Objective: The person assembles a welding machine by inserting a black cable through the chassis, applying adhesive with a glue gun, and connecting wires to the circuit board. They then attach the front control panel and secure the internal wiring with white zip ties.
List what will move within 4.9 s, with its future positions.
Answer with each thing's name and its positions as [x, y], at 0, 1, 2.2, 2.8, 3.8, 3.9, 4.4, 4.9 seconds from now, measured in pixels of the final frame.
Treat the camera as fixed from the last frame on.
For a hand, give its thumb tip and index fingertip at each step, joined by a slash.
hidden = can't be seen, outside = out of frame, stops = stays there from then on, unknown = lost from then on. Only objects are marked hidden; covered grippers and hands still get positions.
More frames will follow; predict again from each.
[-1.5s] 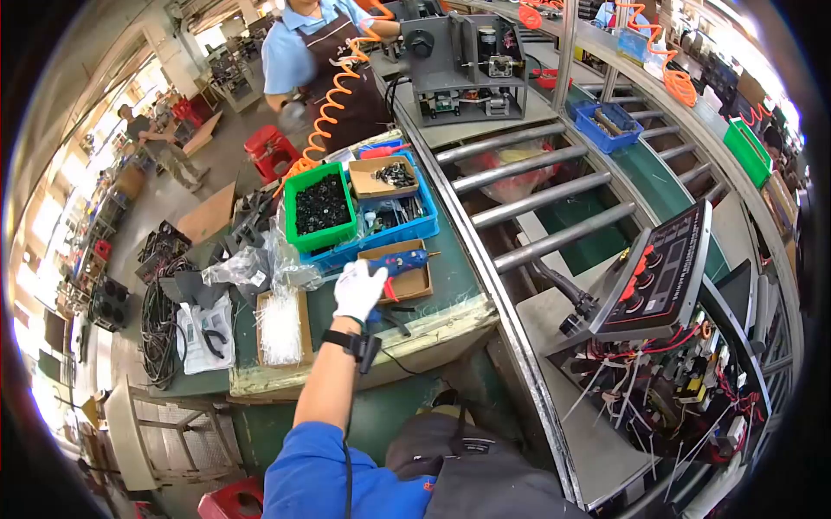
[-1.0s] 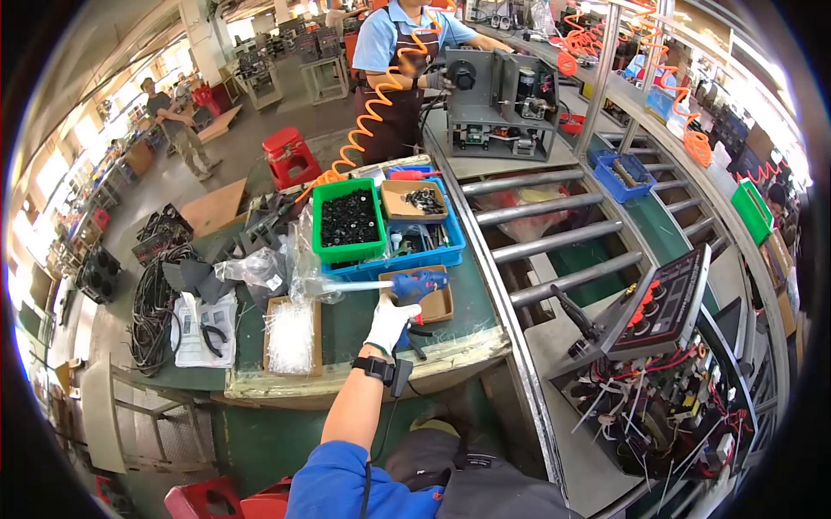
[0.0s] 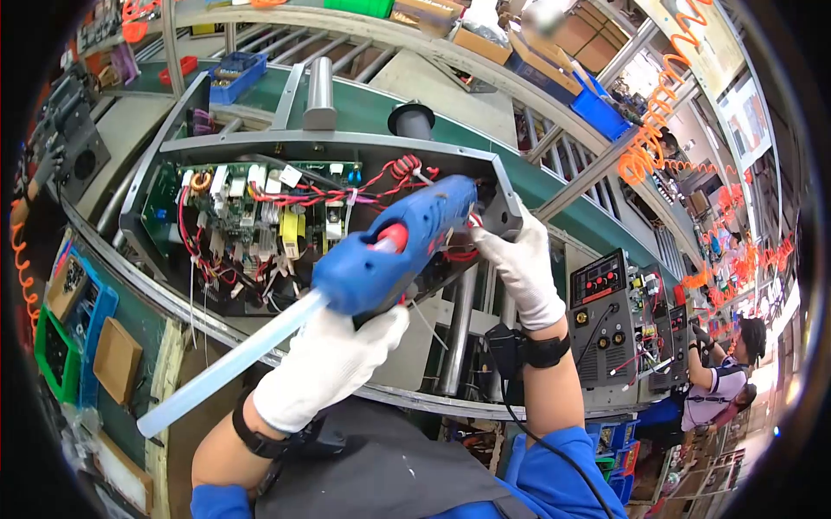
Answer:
blue hot glue gun: [396, 244] [401, 179] [409, 207] [386, 240] [88, 337] [79, 354] [108, 347] [105, 355]
left hand: [376, 333]/[396, 292] [398, 251]/[403, 200] [397, 280]/[396, 237] [385, 299]/[392, 267] [95, 376]/[97, 354] [88, 376]/[92, 368] [104, 366]/[109, 364] [125, 258]/[124, 222]
right hand: [475, 234]/[484, 187] [473, 233]/[475, 196] [472, 234]/[476, 191] [475, 236]/[482, 185] [476, 224]/[473, 201] [482, 226]/[479, 203] [468, 236]/[473, 202] [472, 236]/[481, 200]

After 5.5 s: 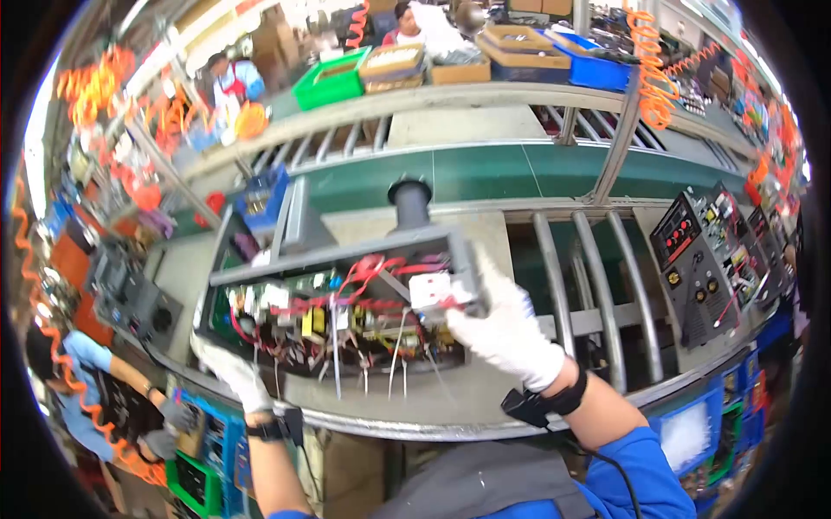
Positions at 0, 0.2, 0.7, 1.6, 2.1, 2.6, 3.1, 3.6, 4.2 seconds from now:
grey welding machine with zip-tied wiring: [340, 305] [309, 301] [292, 296] [212, 295] stops
grey welding machine with loose red wires: [701, 259] [701, 259] [701, 259] [701, 259] [682, 275] [680, 268] [706, 275] [717, 273] [681, 282]
thick black cable with plug: hidden hidden hidden hidden hidden hidden [664, 306] [670, 277] [583, 288]
grey-green pallet board: [415, 383] [415, 383] [432, 298] [296, 288] stops
grey-green pallet board: [682, 324] [682, 324] [682, 324] [720, 330] [723, 334] [725, 337] [728, 340] [725, 345] [693, 360]
left hand: [205, 347]/[197, 332] [232, 339]/[197, 309] [311, 276]/[289, 232] [661, 347]/[664, 338] [639, 358]/[639, 346] [527, 398]/[518, 387] [667, 324]/[647, 318] [663, 285]/[646, 300] [571, 295]/[547, 315]
right hand: [454, 316]/[473, 248] [417, 317]/[442, 244] [433, 390]/[445, 334] [694, 367]/[692, 361] [688, 367]/[686, 361] [689, 372]/[685, 363] [675, 378]/[680, 374] [671, 381]/[675, 379] [636, 409]/[636, 393]

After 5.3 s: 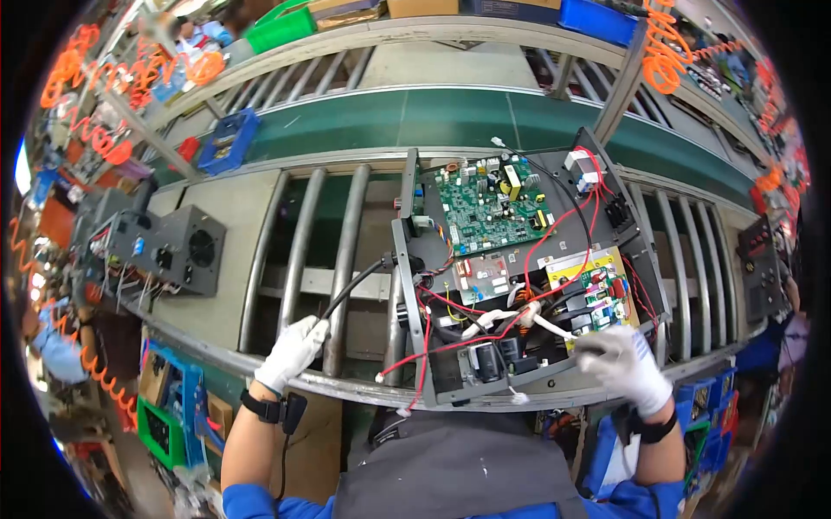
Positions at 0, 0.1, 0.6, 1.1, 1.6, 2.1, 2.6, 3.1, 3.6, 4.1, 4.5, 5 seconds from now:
grey welding machine with loose red wires: [526, 272] [521, 276] [520, 247] stops
thick black cable with plug: [340, 296] [348, 288] [347, 293] [348, 292] [350, 290] [349, 285] [352, 285] stops
left hand: [326, 323]/[318, 340] [329, 321]/[323, 335] [330, 325]/[321, 341] [334, 320]/[327, 335] [331, 324]/[321, 339] [339, 325]/[331, 336] [348, 325]/[346, 330] [357, 321]/[353, 314] [363, 320]/[358, 315] [360, 320]/[358, 316] [363, 313]/[361, 310] [361, 310]/[356, 311]
right hand: [582, 357]/[583, 340] [566, 324]/[561, 307] [478, 264]/[478, 263] [416, 270]/[419, 254] [424, 262]/[421, 256] [422, 256]/[418, 242] [420, 258]/[414, 247] [419, 254]/[415, 240] [426, 251]/[420, 239] [425, 252]/[422, 248] [425, 252]/[420, 240] [422, 250]/[415, 242]

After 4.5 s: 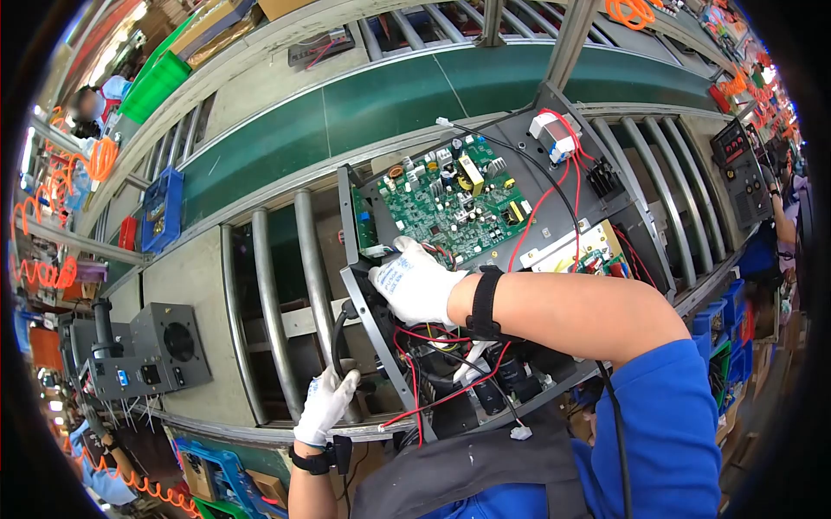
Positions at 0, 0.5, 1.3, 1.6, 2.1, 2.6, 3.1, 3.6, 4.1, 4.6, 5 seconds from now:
thick black cable with plug: [335, 344] [335, 343] [331, 322] [334, 322] [329, 322] [333, 320] [331, 321] [337, 313] hidden hidden hidden
left hand: [356, 374]/[352, 366] [352, 369]/[348, 368] [326, 329]/[331, 322] [332, 330]/[338, 326] [327, 330]/[331, 322] [328, 328]/[332, 320] [329, 331]/[335, 325] [337, 321]/[329, 295] [391, 309]/[387, 295] [389, 309]/[373, 292] [394, 307]/[370, 292]
right hand: [397, 293]/[386, 280] [392, 293]/[381, 283] [398, 295]/[382, 281] [393, 297]/[381, 281] [395, 297]/[384, 282] [396, 297]/[381, 287] [396, 289]/[387, 279] [398, 284]/[390, 279] [507, 224]/[490, 208] [581, 164]/[566, 161] [575, 181]/[562, 181]

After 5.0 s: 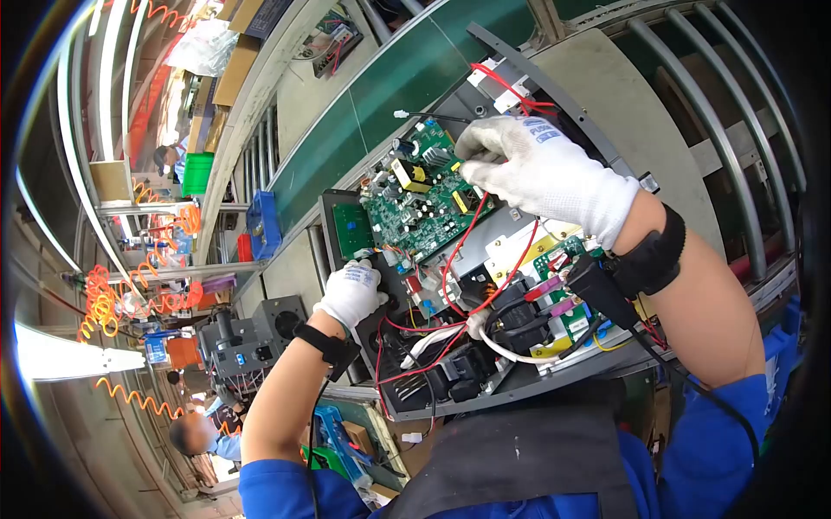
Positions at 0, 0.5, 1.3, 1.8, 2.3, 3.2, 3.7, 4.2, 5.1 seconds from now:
left hand: [386, 298]/[370, 286] [384, 290]/[368, 283] [385, 297]/[377, 281] [384, 294]/[373, 281] [384, 292]/[373, 281] [382, 288]/[374, 282] [379, 300]/[372, 282] [374, 292]/[373, 283] [305, 305]/[307, 293]
right hand: [466, 169]/[471, 165] [471, 175]/[482, 168] [474, 176]/[478, 166] [472, 189]/[478, 176] [469, 190]/[471, 175] [464, 197]/[461, 180] stops

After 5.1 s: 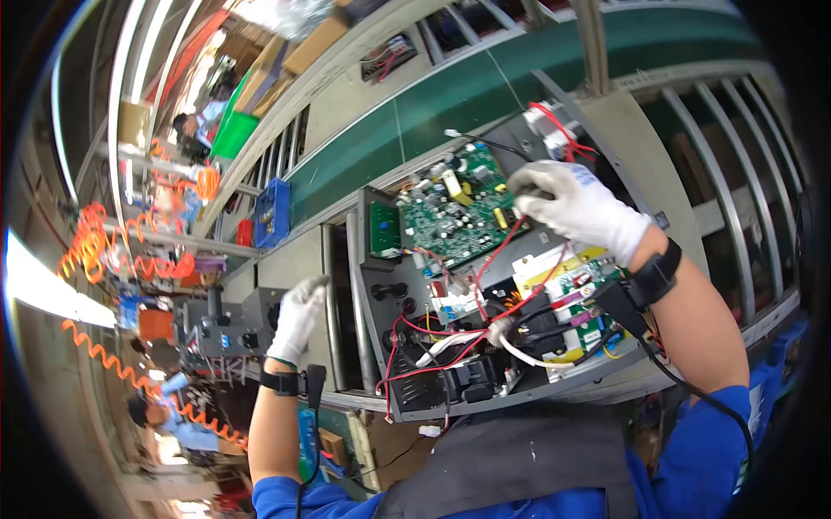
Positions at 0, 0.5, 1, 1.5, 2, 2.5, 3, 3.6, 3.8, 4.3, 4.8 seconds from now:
thick black cable with plug: hidden [375, 299] [383, 299] [381, 302] [397, 308] [370, 325] [372, 324] [364, 322] [367, 322] [369, 303] [369, 303]
left hand: [326, 290]/[329, 279] [358, 309]/[366, 300] [360, 308]/[371, 303] [358, 313]/[364, 306] [378, 342]/[380, 335] [351, 349]/[354, 342] [364, 350]/[362, 344] [354, 345]/[362, 344] [361, 343]/[369, 347] [353, 328]/[333, 311] [354, 311]/[354, 308]
right hand: [523, 201]/[520, 195] [388, 297]/[389, 283] [393, 288]/[398, 281] [396, 293]/[400, 286] [375, 302]/[375, 287] [388, 344]/[388, 322] [366, 385]/[361, 358] [365, 402]/[351, 360] [367, 406]/[357, 362] [363, 391]/[359, 346] [635, 307]/[657, 260]

